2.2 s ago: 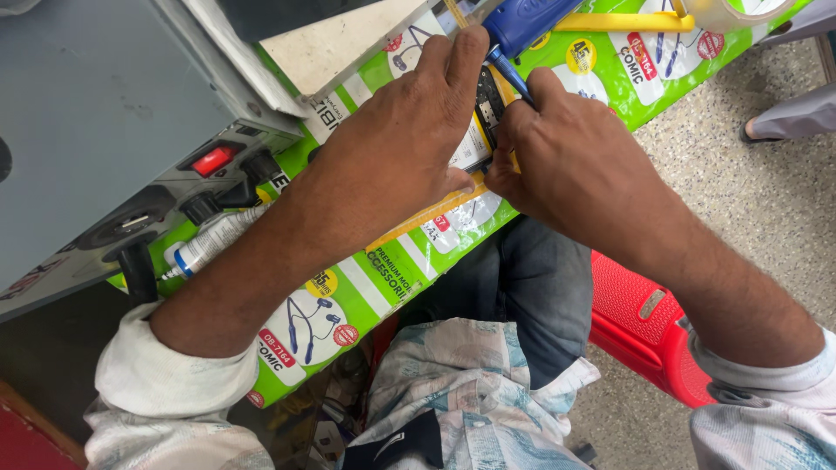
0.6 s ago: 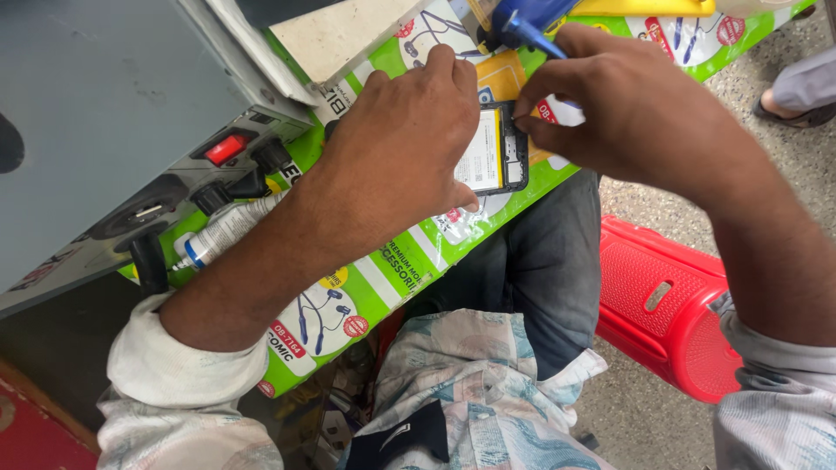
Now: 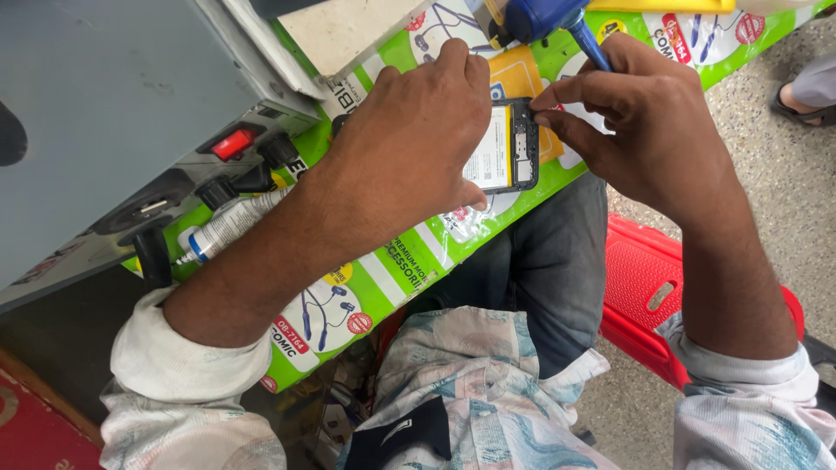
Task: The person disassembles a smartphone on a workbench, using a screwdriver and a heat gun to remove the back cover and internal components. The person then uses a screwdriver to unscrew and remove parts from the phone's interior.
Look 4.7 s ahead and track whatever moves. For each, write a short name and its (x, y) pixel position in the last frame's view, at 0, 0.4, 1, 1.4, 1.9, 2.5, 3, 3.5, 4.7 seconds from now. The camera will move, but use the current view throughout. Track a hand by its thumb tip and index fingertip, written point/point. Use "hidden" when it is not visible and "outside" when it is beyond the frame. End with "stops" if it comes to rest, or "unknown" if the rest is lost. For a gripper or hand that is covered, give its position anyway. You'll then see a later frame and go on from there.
opened black smartphone: (481, 154) (480, 153) (477, 152) (479, 150) (480, 150) (491, 140) (462, 149) (450, 193) (456, 160)
blue precision screwdriver: (592, 47) (580, 51) (559, 33) (548, 30) (627, 34) (733, 39) (569, 190) (587, 110) (565, 125)
black camera lens cover: hidden hidden hidden hidden hidden hidden (477, 203) (526, 155) (502, 92)
left hand: (475, 204)/(460, 96) (474, 199)/(460, 94) (469, 197)/(456, 101) (467, 196)/(453, 103) (469, 197)/(455, 100) (486, 175)/(485, 66) (479, 88)/(395, 38) (486, 128)/(467, 89) (449, 211)/(447, 82)
right hand: (553, 126)/(547, 101) (544, 126)/(544, 103) (525, 128)/(538, 100) (525, 122)/(554, 90) (587, 81)/(611, 61) (661, 90)/(649, 86) (456, 245)/(513, 181) (508, 235)/(532, 118) (511, 140)/(611, 119)

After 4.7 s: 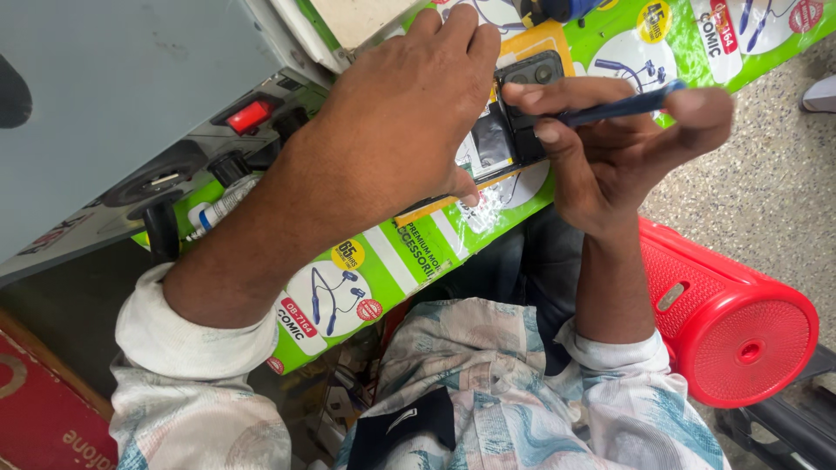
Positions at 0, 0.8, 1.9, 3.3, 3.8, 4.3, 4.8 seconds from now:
opened black smartphone: (478, 146) (482, 146) (454, 135) (457, 138) (483, 133) stops
blue precision screwdriver: (601, 112) (595, 122) (550, 152) (523, 134) (648, 106) (612, 106) (635, 104)
black camera lens cover: (532, 74) (531, 80) (514, 87) (517, 70) (530, 80) stops
left hand: (467, 199)/(474, 61) (468, 193)/(467, 60) (449, 195)/(439, 85) (449, 194)/(453, 81) (458, 195)/(458, 74) (458, 192)/(461, 71) (462, 194)/(463, 70)
right hand: (539, 127)/(655, 107) (566, 137)/(640, 112) (498, 161)/(579, 158) (524, 153)/(551, 158) (597, 111)/(729, 91) (566, 119)/(687, 95) (585, 111)/(714, 91)

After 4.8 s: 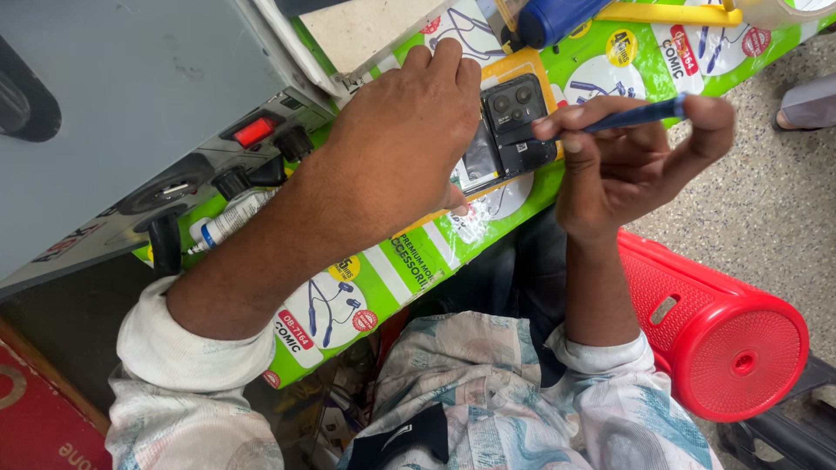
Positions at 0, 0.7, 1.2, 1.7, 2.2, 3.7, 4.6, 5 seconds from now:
blue precision screwdriver: (607, 123) (638, 137) (638, 132) (602, 149) (613, 129) (614, 141) (604, 167) (616, 152)
right hand: (564, 130)/(677, 109) (608, 132)/(731, 135) (608, 128)/(730, 120) (564, 155)/(657, 146) (570, 146)/(664, 114) (566, 151)/(673, 136) (553, 175)/(651, 163) (588, 161)/(664, 142)

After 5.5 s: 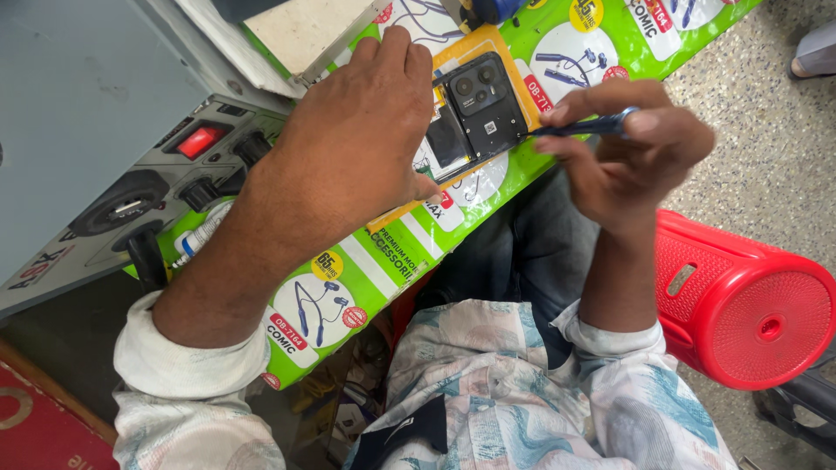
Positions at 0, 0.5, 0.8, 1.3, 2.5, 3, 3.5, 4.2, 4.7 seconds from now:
blue precision screwdriver: (583, 127) (584, 133) (600, 120) (554, 140) (529, 164) (532, 158) (554, 154) (609, 37) (535, 39)
right hand: (554, 135)/(633, 104) (560, 135)/(633, 114) (559, 131)/(678, 94) (527, 143)/(597, 124) (492, 178)/(561, 168) (505, 158)/(561, 136) (524, 160)/(612, 144) (520, 101)/(552, 48) (472, 118)/(514, 63)

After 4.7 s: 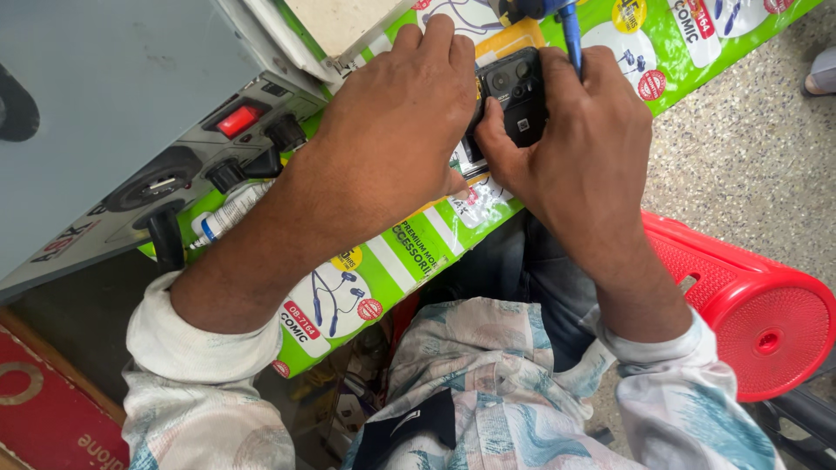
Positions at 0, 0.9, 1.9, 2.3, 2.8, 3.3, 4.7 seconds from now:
blue precision screwdriver: (572, 37) (542, 33) (523, 27) (559, 31) (542, 36) (563, 36) (631, 36)
left hand: (456, 188)/(447, 71) (455, 190)/(449, 80) (444, 184)/(470, 68) (444, 183)/(457, 66) (442, 183)/(448, 70) (444, 183)/(445, 72) (433, 170)/(468, 84)
right hand: (499, 114)/(548, 60) (487, 109)/(540, 109) (498, 114)/(528, 105) (489, 115)/(541, 107) (475, 114)/(540, 101) (520, 104)/(547, 90) (578, 50)/(758, 18)

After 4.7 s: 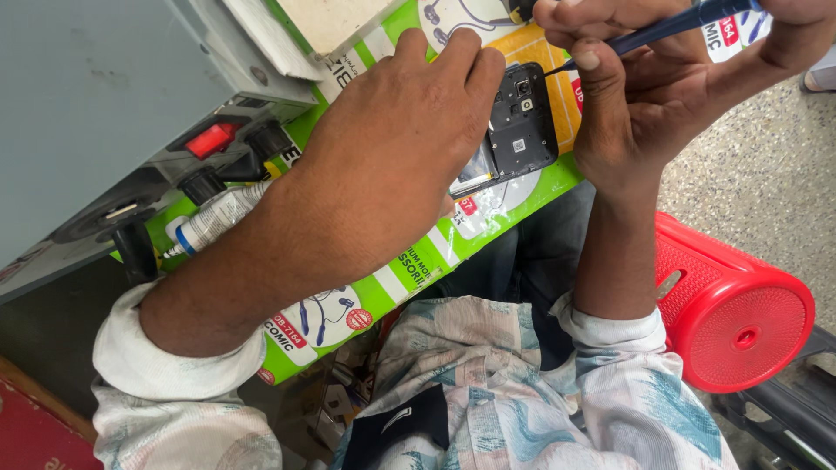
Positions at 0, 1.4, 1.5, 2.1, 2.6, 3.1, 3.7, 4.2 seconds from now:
blue precision screwdriver: (647, 35) (612, 48) (637, 46) (613, 40) (581, 70) (573, 73) (590, 51) (597, 53)
left hand: (428, 170)/(469, 81) (435, 179)/(467, 76) (436, 182)/(469, 76) (442, 165)/(479, 72) (444, 163)/(483, 70) (450, 196)/(460, 76) (457, 201)/(457, 72) (464, 72)/(464, 58)
right hand: (588, 46)/(786, 26) (577, 66)/(749, 26) (589, 58)/(778, 22) (555, 58)/(736, 10) (528, 94)/(633, 56) (537, 78)/(644, 44) (551, 72)/(679, 14) (549, 72)/(672, 27)

